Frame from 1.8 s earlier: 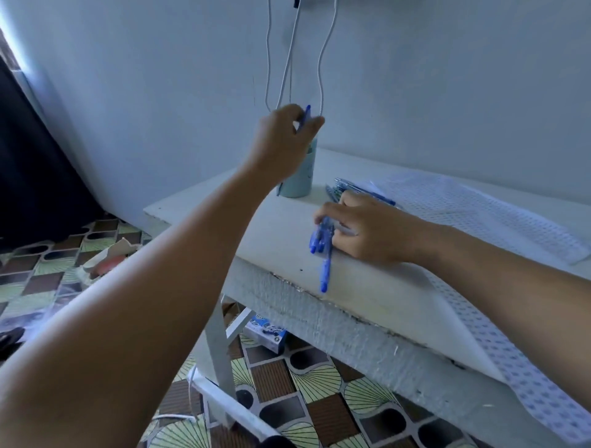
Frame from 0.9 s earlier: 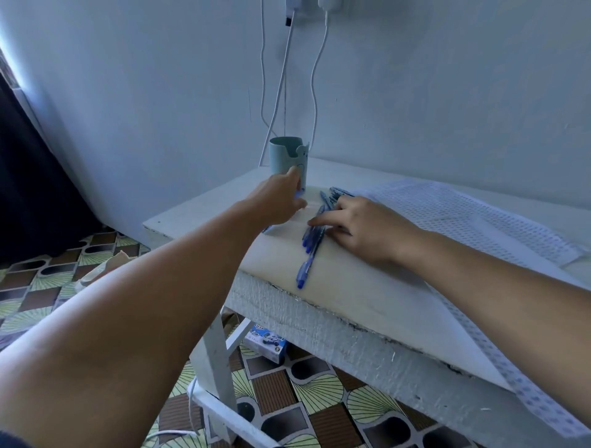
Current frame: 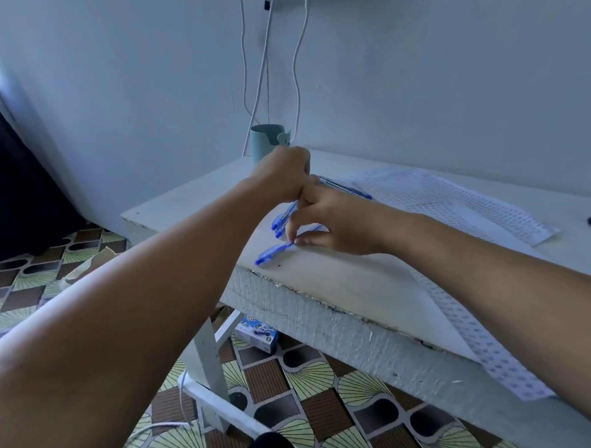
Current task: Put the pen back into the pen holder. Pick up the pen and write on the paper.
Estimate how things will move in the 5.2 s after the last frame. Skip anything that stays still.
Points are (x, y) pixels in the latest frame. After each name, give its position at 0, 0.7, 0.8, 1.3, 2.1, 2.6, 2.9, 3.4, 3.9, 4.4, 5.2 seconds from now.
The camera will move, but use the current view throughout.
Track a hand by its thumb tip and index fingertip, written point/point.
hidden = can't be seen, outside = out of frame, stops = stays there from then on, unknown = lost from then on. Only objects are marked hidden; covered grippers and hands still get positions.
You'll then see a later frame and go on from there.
blue ballpoint pen: (286, 245) (484, 170) (506, 174) (541, 177) (525, 182) (511, 186) (505, 187) (444, 212) (360, 215) (406, 200) (465, 199)
sheet of paper with handwriting: (462, 296) (494, 293) (494, 292) (501, 287) (498, 286) (499, 288) (503, 292) (503, 303) stops
bunch of blue pens: (337, 188) (337, 188) (337, 188) (337, 188) (337, 188) (337, 188) (337, 188) (337, 188) (333, 209) (368, 200) (381, 209)
left hand: (315, 176)/(303, 174) (424, 205)/(412, 199) (436, 214)/(427, 207) (460, 224)/(432, 194) (443, 199)/(435, 202) (439, 203)/(433, 202) (438, 207)/(432, 203) (305, 171)/(309, 174) (317, 197)/(311, 201) (352, 186)/(348, 187) (385, 198)/(373, 199)
right hand: (295, 240)/(288, 240) (490, 132)/(480, 167) (531, 116)/(499, 169) (551, 140)/(512, 151) (482, 174)/(486, 175) (479, 182)/(477, 188) (470, 182)/(464, 188) (422, 211)/(416, 204) (339, 215)/(336, 198) (385, 195)/(385, 186) (453, 194)/(448, 192)

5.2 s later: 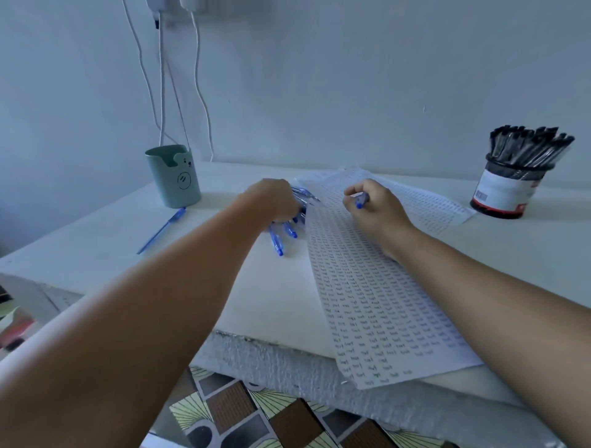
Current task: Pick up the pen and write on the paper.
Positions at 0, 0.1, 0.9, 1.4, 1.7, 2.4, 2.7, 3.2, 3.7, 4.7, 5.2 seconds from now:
blue ballpoint pen: (360, 199) (358, 199) (426, 184) (411, 186) (419, 181) (423, 180) (419, 179) (413, 181) (408, 186) stops
sheet of paper with handwriting: (379, 296) (379, 296) (416, 294) (410, 298) (400, 297) (414, 291) (415, 298) (403, 299) (401, 301) (398, 303) (399, 295)
bunch of blue pens: (291, 217) (291, 219) (283, 191) stops
left hand: (292, 206)/(282, 209) (295, 204)/(290, 200) (371, 225)/(350, 212) (372, 218)/(351, 213) (358, 220)/(348, 208) (381, 223)/(359, 204) (382, 223)/(376, 188) (377, 224)/(372, 196) (376, 224)/(370, 200) (377, 225)/(365, 204) (375, 227)/(357, 205)
right hand: (349, 195)/(346, 194) (346, 196)/(341, 192) (399, 186)/(394, 189) (386, 185)/(381, 191) (392, 181)/(389, 187) (397, 180)/(392, 194) (391, 182)/(390, 190) (383, 187)/(385, 192) (381, 192)/(381, 198) stops

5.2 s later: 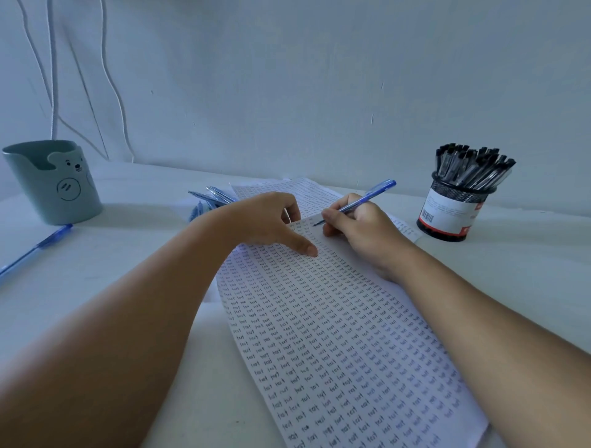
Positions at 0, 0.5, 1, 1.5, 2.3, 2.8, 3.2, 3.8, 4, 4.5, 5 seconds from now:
blue ballpoint pen: (355, 204) (351, 206) (349, 206) (348, 206) (363, 201) (360, 204) (353, 206) (350, 207) (348, 208) (349, 207) (367, 200)
left hand: (316, 252)/(297, 224) (317, 248)/(310, 217) (318, 249)/(310, 217) (317, 249)/(310, 217) (317, 252)/(305, 224) (318, 254)/(303, 223) (317, 252)/(303, 223) (318, 249)/(310, 217) (318, 248)/(310, 217) (318, 249)/(311, 217) (316, 254)/(305, 220)
right hand: (324, 209)/(326, 216) (321, 212)/(322, 218) (320, 212)/(321, 218) (319, 214)/(321, 220) (333, 201)/(332, 210) (330, 204)/(331, 215) (324, 210)/(326, 218) (320, 212)/(322, 219) (319, 214)/(320, 221) (321, 213)/(323, 220) (335, 200)/(336, 210)

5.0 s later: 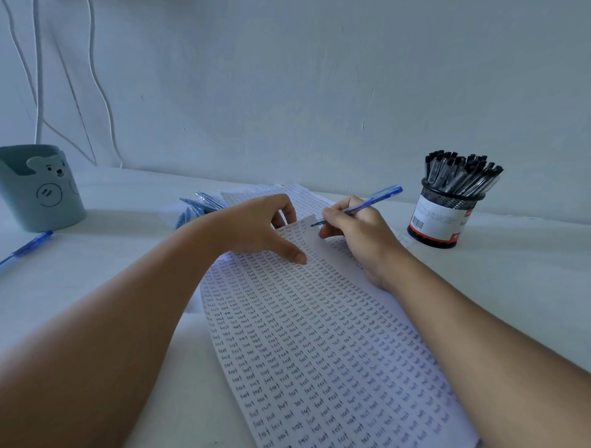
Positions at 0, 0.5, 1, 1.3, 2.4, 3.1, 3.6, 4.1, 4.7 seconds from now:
blue ballpoint pen: (356, 207) (345, 212) (368, 203) (359, 205) (353, 209) (354, 219) (353, 209) (355, 211) (350, 212)
sheet of paper with handwriting: (323, 334) (324, 334) (327, 337) (326, 339) (315, 344) (331, 347) (318, 348) (311, 334) (315, 327)
left hand: (305, 261)/(294, 226) (307, 258)/(305, 216) (301, 260)/(294, 239) (301, 261)/(295, 239) (302, 261)/(300, 239) (301, 265)/(303, 226) (295, 268)/(296, 234) (302, 263)/(309, 219) (299, 265)/(296, 236)
right hand: (324, 206)/(325, 217) (314, 217)/(316, 223) (332, 205)/(335, 210) (323, 209)/(327, 215) (322, 212)/(322, 219) (319, 222)/(321, 229) stops

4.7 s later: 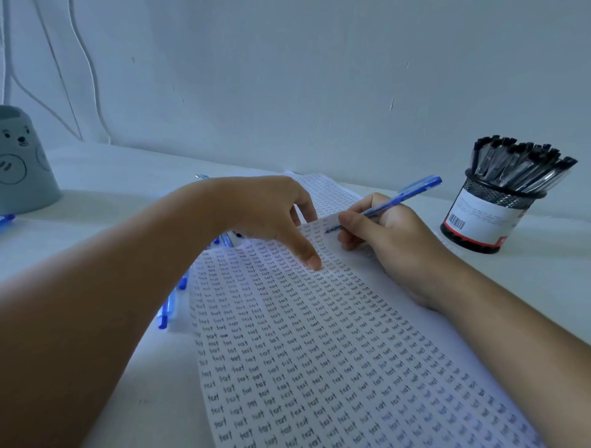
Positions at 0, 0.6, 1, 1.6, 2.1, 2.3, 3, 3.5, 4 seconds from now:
blue ballpoint pen: (383, 207) (380, 210) (377, 210) (374, 211) (374, 210) (376, 208) (375, 209) (423, 200) (391, 185)
left hand: (320, 270)/(314, 233) (324, 267)/(311, 230) (325, 265)/(312, 227) (323, 264)/(311, 228) (322, 264)/(310, 228) (322, 264)/(311, 228) (324, 263)/(312, 227) (313, 263)/(306, 230) (312, 260)/(306, 231)
right hand: (342, 213)/(343, 222) (337, 218)/(340, 225) (336, 218)/(338, 224) (333, 218)/(336, 226) (334, 218)/(336, 225) (336, 216)/(338, 224) (336, 216)/(338, 224) (375, 190)/(368, 199) (365, 176)/(373, 170)

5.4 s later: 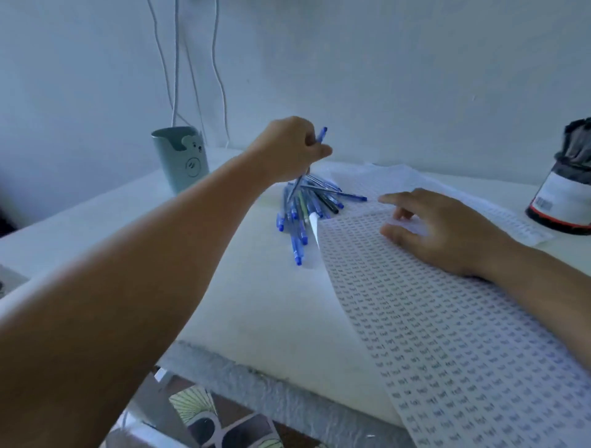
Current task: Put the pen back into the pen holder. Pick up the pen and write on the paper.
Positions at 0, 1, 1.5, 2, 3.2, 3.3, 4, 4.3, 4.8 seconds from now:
blue ballpoint pen: (307, 166) hidden hidden hidden (206, 218) stops
blue ballpoint pen: hidden hidden (275, 179) (344, 177) (439, 184) (451, 186) (469, 191) (457, 186) (458, 191)
sheet of paper with handwriting: (452, 328) (452, 328) (452, 328) (452, 328) (446, 344) (448, 348) (443, 326) (445, 326) (449, 331)
left hand: (327, 147)/(308, 157) (264, 205)/(266, 206) (281, 171)/(268, 176) (351, 177)/(353, 179) (404, 235)/(385, 212) (406, 230)/(387, 210) (405, 220)/(394, 198) (388, 202)/(374, 200) (394, 208)/(385, 201)
right hand: (389, 228)/(379, 198) (298, 207)/(285, 209) (308, 203)/(301, 172) (353, 180)/(347, 166) (507, 158)/(435, 176) (512, 158)/(436, 176) (423, 186)/(419, 194) (416, 182)/(411, 199) (421, 186)/(417, 200)

